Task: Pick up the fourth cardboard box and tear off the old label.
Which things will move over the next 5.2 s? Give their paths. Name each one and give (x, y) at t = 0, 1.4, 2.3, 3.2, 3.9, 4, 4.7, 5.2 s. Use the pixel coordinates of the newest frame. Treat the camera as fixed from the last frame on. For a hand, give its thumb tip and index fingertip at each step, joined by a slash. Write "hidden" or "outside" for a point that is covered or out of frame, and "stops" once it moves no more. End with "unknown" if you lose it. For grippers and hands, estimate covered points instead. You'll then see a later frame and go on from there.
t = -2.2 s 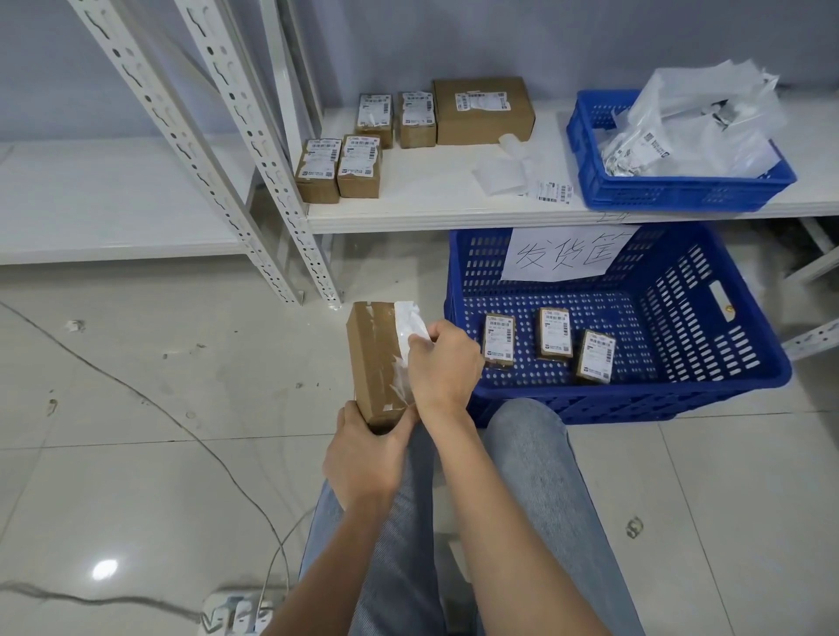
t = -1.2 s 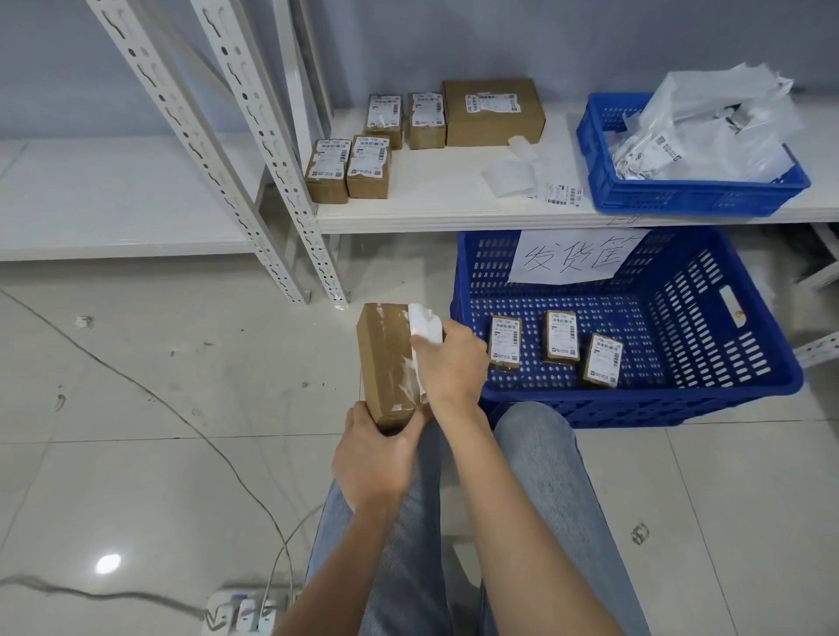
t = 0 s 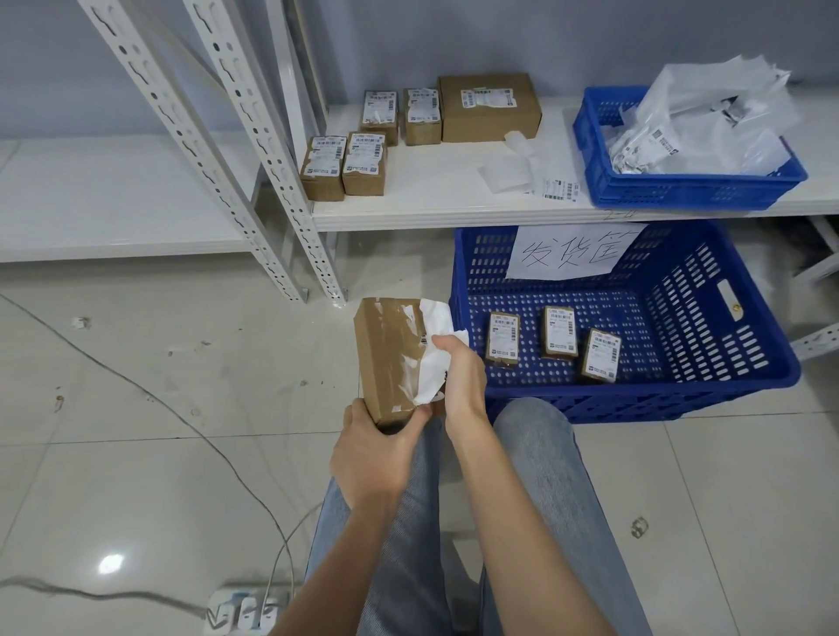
small taped cardboard box: (395, 361) (391, 360) (399, 363) (394, 375) stops
crumpled old shipping label: (437, 345) (414, 345) (428, 337) (425, 338) (448, 331) (449, 331) (460, 325) (472, 323)
left hand: (423, 398)/(387, 414) (423, 396)/(388, 414) (385, 401)/(367, 394) (376, 409)/(357, 393) (374, 412)/(357, 399) (374, 412)/(356, 397) (371, 411)/(353, 397) (369, 413)/(357, 403)
right hand: (433, 338)/(436, 346) (411, 338)/(415, 365) (435, 358)/(432, 338) (452, 335)/(451, 344) (478, 325)/(473, 335) (480, 326)/(473, 338) (497, 321)/(487, 337) (518, 324)/(509, 336)

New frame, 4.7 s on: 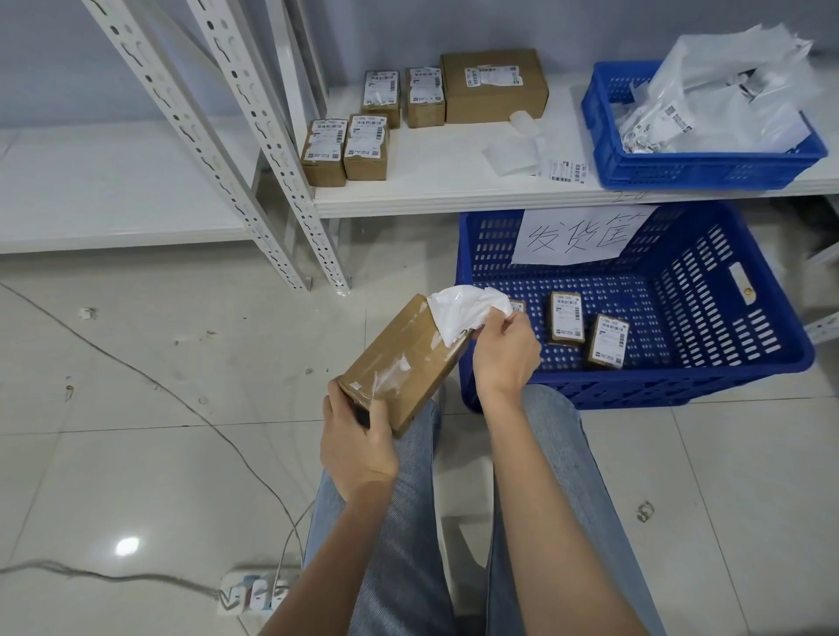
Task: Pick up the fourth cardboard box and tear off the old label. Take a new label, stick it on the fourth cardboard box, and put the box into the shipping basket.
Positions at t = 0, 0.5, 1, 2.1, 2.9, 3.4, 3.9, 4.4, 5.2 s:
small taped cardboard box: (401, 365) (404, 365) (407, 367) (408, 287) (466, 148) stops
crumpled old shipping label: (465, 311) (478, 309) (497, 312) (446, 314) (473, 151) (476, 144) (648, 114) (659, 133) (652, 126)
left hand: (376, 399)/(357, 384) (374, 401)/(362, 391) (375, 401)/(362, 393) (415, 325)/(392, 333) (473, 164)/(456, 177) (468, 155)/(443, 171) (609, 152)/(607, 159) (626, 155)/(608, 155) (619, 162)/(608, 154)
right hand: (503, 307)/(494, 324) (524, 309)/(516, 322) (543, 316)/(539, 327) (459, 308)/(445, 317) (485, 161)/(488, 170) (496, 147)/(499, 157) (674, 137)/(679, 133) (659, 140)/(655, 147) (643, 118)/(654, 139)

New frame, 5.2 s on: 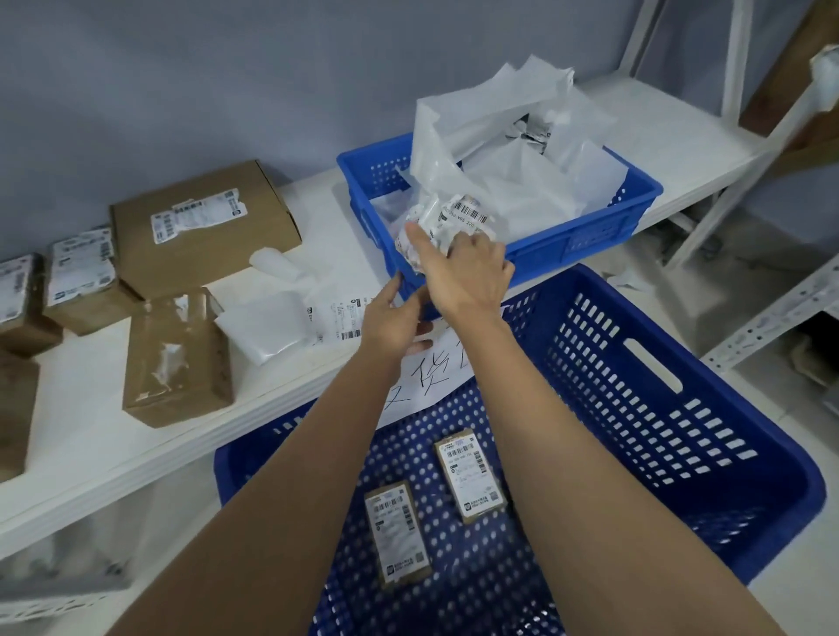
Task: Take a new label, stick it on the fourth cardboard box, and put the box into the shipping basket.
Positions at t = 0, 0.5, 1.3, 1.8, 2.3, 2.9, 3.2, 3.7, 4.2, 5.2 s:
new white shipping label: (341, 319) (343, 309) (332, 317) (332, 319) (333, 312) (344, 282) (332, 258) (357, 208) (308, 261) (217, 277)
white label backing strip: (273, 319) (270, 316) (244, 312) (254, 320) (264, 321) (254, 304) (267, 296) (292, 294) (255, 285) (293, 303)
left hand: (421, 292)/(403, 279) (320, 317)/(279, 354) (263, 334)/(266, 342) (273, 337)/(276, 342) (264, 349)/(266, 352) (319, 327)/(300, 330) (330, 317)/(324, 324) (332, 323)/(321, 308) (301, 304)/(276, 302) (202, 324)/(207, 329)
right hand: (421, 225)/(455, 239) (343, 336)/(324, 318) (288, 343)/(295, 338) (304, 338)/(303, 337) (347, 320)/(333, 322) (379, 270)/(367, 268) (372, 231)/(357, 233) (405, 221)/(392, 224) (343, 245)/(335, 239) (217, 306)/(253, 297)

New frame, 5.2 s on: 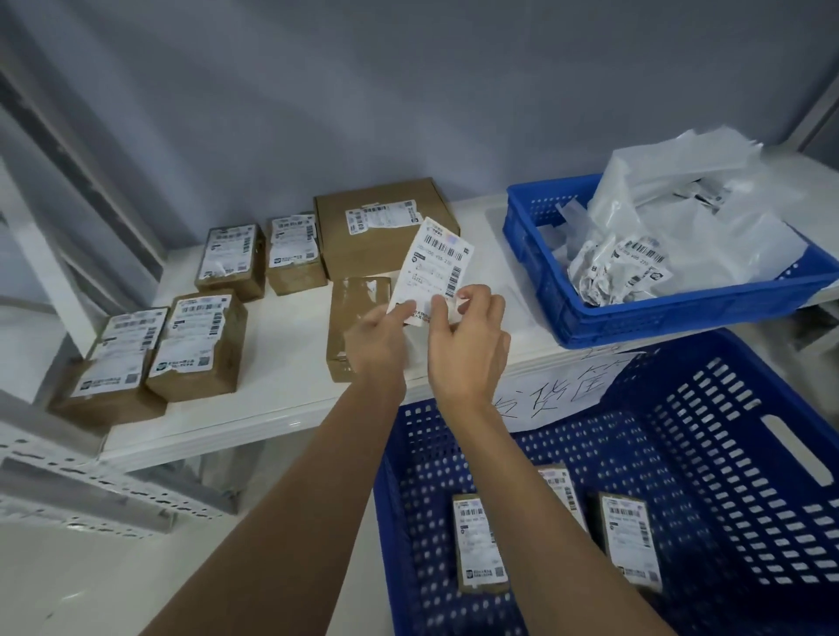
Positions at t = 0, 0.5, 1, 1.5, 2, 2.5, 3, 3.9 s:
small taped cardboard box: (357, 321) (357, 321) (357, 321) (357, 321) (357, 321) (357, 321) (361, 324) (322, 276)
new white shipping label: (431, 271) (366, 288) (360, 305) (359, 314) (357, 305) (360, 298) (361, 311) (322, 270)
left hand: (412, 307)/(413, 311) (342, 307)/(352, 322) (336, 321)/(329, 329) (340, 333)/(318, 295) (358, 325)/(357, 290) (354, 308)/(346, 282) (338, 312)/(324, 292) (328, 285)/(289, 285)
right hand: (435, 295)/(456, 294) (389, 304)/(390, 315) (379, 321)/(382, 332) (381, 326)/(402, 322) (370, 319)/(372, 278) (370, 304)/(381, 276) (388, 304)/(391, 294) (341, 283)/(369, 267)

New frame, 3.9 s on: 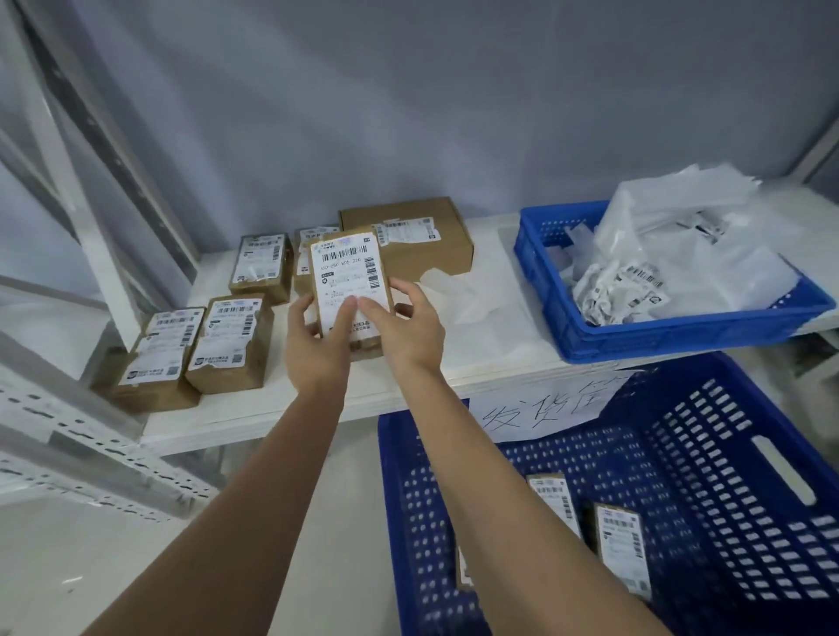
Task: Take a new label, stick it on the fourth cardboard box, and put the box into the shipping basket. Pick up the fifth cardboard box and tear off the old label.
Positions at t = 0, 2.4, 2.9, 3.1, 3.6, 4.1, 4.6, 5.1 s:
small taped cardboard box: (351, 288) hidden hidden hidden hidden (538, 626) stops
new white shipping label: (350, 283) hidden hidden hidden hidden hidden outside outside
small labeled cardboard box: (231, 342) (231, 342) (230, 343) (233, 337) (256, 356) (283, 630) outside outside
worn barcode shipping label: (225, 333) (225, 333) (225, 333) (229, 330) (250, 348) (271, 635) outside outside
left hand: (356, 297)/(319, 295) (286, 364)/(276, 394) (208, 361)/(209, 385) (218, 368)/(223, 375) (254, 404)/(250, 417) outside outside outside
right hand: (368, 296)/(392, 282) (359, 379)/(370, 398) (218, 351)/(250, 374) (223, 358)/(258, 378) (259, 398)/(280, 416) outside outside outside

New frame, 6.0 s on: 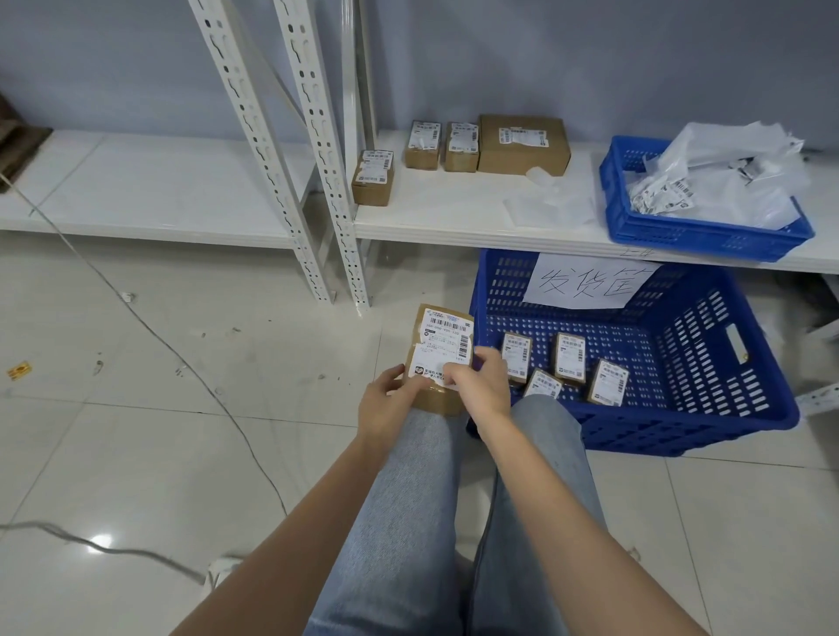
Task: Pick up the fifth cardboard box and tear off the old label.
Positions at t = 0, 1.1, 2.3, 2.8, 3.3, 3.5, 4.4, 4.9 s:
small labeled cardboard box: (439, 357) (430, 352) (432, 352) (429, 351) (427, 350) (428, 349) (428, 346) (429, 342)
worn barcode shipping label: (442, 348) (432, 333) (434, 336) (431, 338) (431, 336) (431, 336) (433, 327) (437, 323)
left hand: (424, 376)/(409, 362) (426, 395)/(398, 347) (427, 400)/(400, 348) (427, 395)/(398, 351) (426, 392)/(395, 351) (426, 391)/(395, 351) (426, 393)/(395, 349) (433, 393)/(404, 347)
right hand: (440, 372)/(458, 359) (405, 370)/(404, 371) (419, 371)/(420, 372) (432, 354)/(431, 356) (423, 360)/(423, 366) (425, 362)/(422, 370) (421, 345)/(423, 354) (420, 346)/(433, 341)

